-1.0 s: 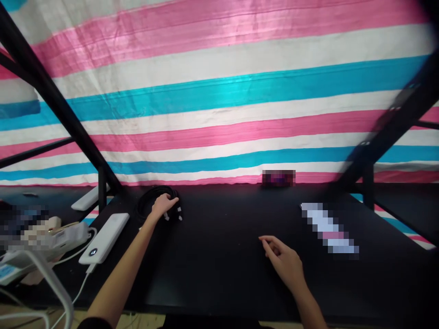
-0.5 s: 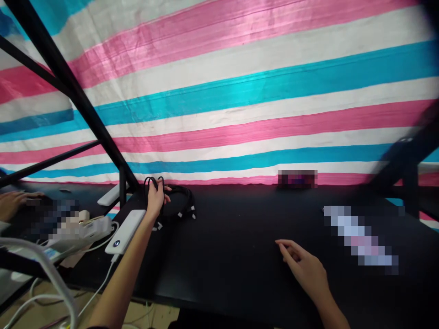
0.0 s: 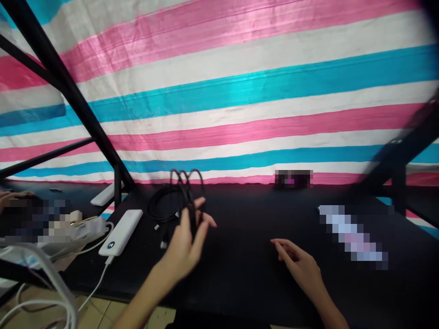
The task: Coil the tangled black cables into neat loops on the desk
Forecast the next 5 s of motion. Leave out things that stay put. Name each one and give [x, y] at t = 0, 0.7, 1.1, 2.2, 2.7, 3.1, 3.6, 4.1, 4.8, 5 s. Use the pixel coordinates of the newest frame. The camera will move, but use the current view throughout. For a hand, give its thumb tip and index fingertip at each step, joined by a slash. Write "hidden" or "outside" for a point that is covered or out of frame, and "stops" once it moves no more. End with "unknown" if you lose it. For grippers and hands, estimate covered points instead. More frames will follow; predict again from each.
black HDMI cable: [185, 201] [249, 256] [255, 271] [262, 244] [253, 249] [247, 253] [252, 264] [262, 259] [259, 254] [252, 244]
left hand: [203, 222]/[201, 201] [270, 314]/[269, 288] [230, 255]/[233, 232] [168, 242]/[164, 243] unknown
right hand: [275, 245]/[270, 243] [278, 257]/[275, 244] [277, 260]/[264, 250] [395, 269]/[387, 264] unknown

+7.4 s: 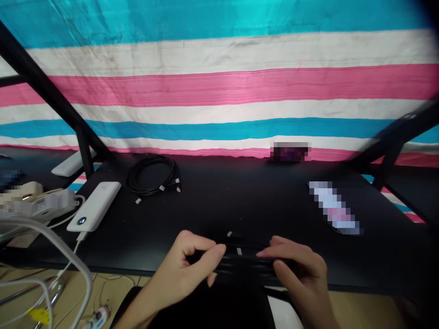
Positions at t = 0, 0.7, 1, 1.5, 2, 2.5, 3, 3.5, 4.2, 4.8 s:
black HDMI cable: [244, 262] [228, 231] [236, 223] [251, 205] [235, 210] [216, 213] [226, 211] [221, 209] [226, 172] [227, 171]
left hand: [226, 244]/[207, 297] [190, 211]/[203, 226] [186, 203]/[193, 231] [214, 219]/[205, 213] [214, 222]/[208, 244] [201, 213]/[199, 243] [223, 230]/[225, 239] [218, 249]/[230, 229] [227, 185]/[233, 183] [226, 194]/[229, 187]
right hand: [263, 254]/[259, 258] [242, 233]/[246, 243] [264, 220]/[274, 243] [296, 216]/[289, 251] [267, 220]/[270, 251] [225, 231]/[229, 225] [240, 216]/[239, 212] [244, 210]/[249, 199] [250, 209]/[249, 204] [246, 211]/[243, 211]

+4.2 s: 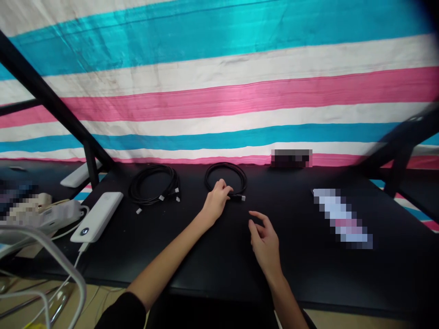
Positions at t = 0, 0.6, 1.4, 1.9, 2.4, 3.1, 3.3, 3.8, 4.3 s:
black HDMI cable: [153, 185] [153, 185] [152, 183] [151, 184] [147, 172] [95, 167] [127, 182] [219, 233] [217, 233]
left hand: [226, 194]/[233, 192] [226, 204]/[228, 196] [156, 194]/[154, 195] [163, 199]/[159, 199] [149, 183]/[152, 180] [63, 183]/[82, 180] [100, 207]/[118, 204] [228, 262]/[229, 275] [224, 266]/[225, 283]
right hand: [249, 220]/[249, 214] [245, 221]/[243, 221] [244, 225]/[240, 227] [243, 226]/[238, 229] [242, 227]/[237, 230] [241, 228]/[236, 230] [242, 222]/[235, 222] [257, 223]/[241, 216] [246, 226]/[237, 218]

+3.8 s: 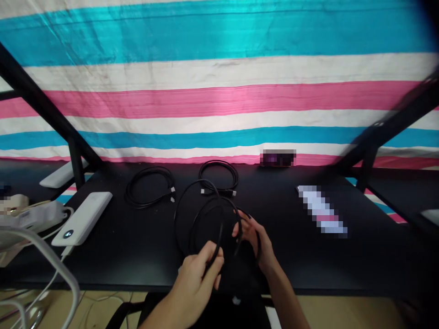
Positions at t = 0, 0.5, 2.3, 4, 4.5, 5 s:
black HDMI cable: [213, 227] [210, 227] [225, 236] [235, 259] [245, 246] [233, 254]
left hand: [221, 255]/[222, 267] [218, 258]/[218, 275] [220, 300]/[228, 299] [195, 245]/[195, 222] [181, 229]/[184, 243] [214, 240]/[215, 243]
right hand: [249, 217]/[233, 211] [238, 221]/[229, 214] [278, 243]/[261, 245] unknown

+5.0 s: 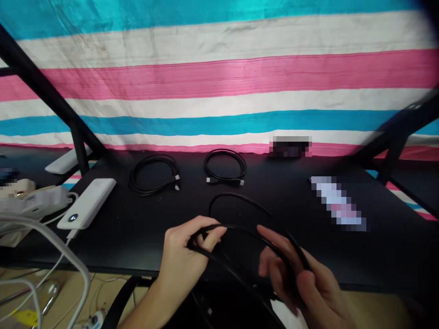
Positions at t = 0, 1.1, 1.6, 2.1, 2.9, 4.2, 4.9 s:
black HDMI cable: [247, 242] [244, 214] [242, 220] [238, 228] [251, 254] [249, 242] [256, 265]
left hand: [223, 227]/[224, 231] [142, 203]/[138, 216] unknown
right hand: [286, 259]/[259, 230] [412, 219]/[397, 224] unknown

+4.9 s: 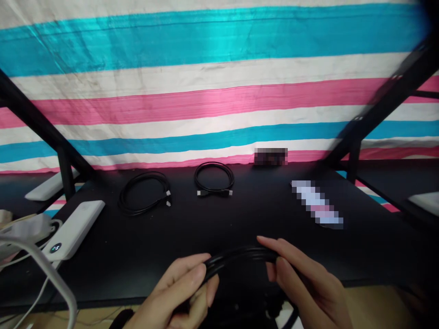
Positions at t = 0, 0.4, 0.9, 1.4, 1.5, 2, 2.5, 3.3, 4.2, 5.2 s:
black HDMI cable: [240, 270] [235, 273] [237, 248] [228, 224] [224, 223] [220, 222] [221, 238] [228, 248] [223, 282] [224, 276]
right hand: [275, 261]/[259, 240] [270, 266]/[260, 244] [287, 245]/[281, 255] [278, 233]/[279, 266] [265, 235]/[273, 271] [255, 237]/[267, 269] [272, 229]/[255, 222] [258, 251]/[279, 210] [245, 256]/[228, 240] [262, 249]/[250, 234]

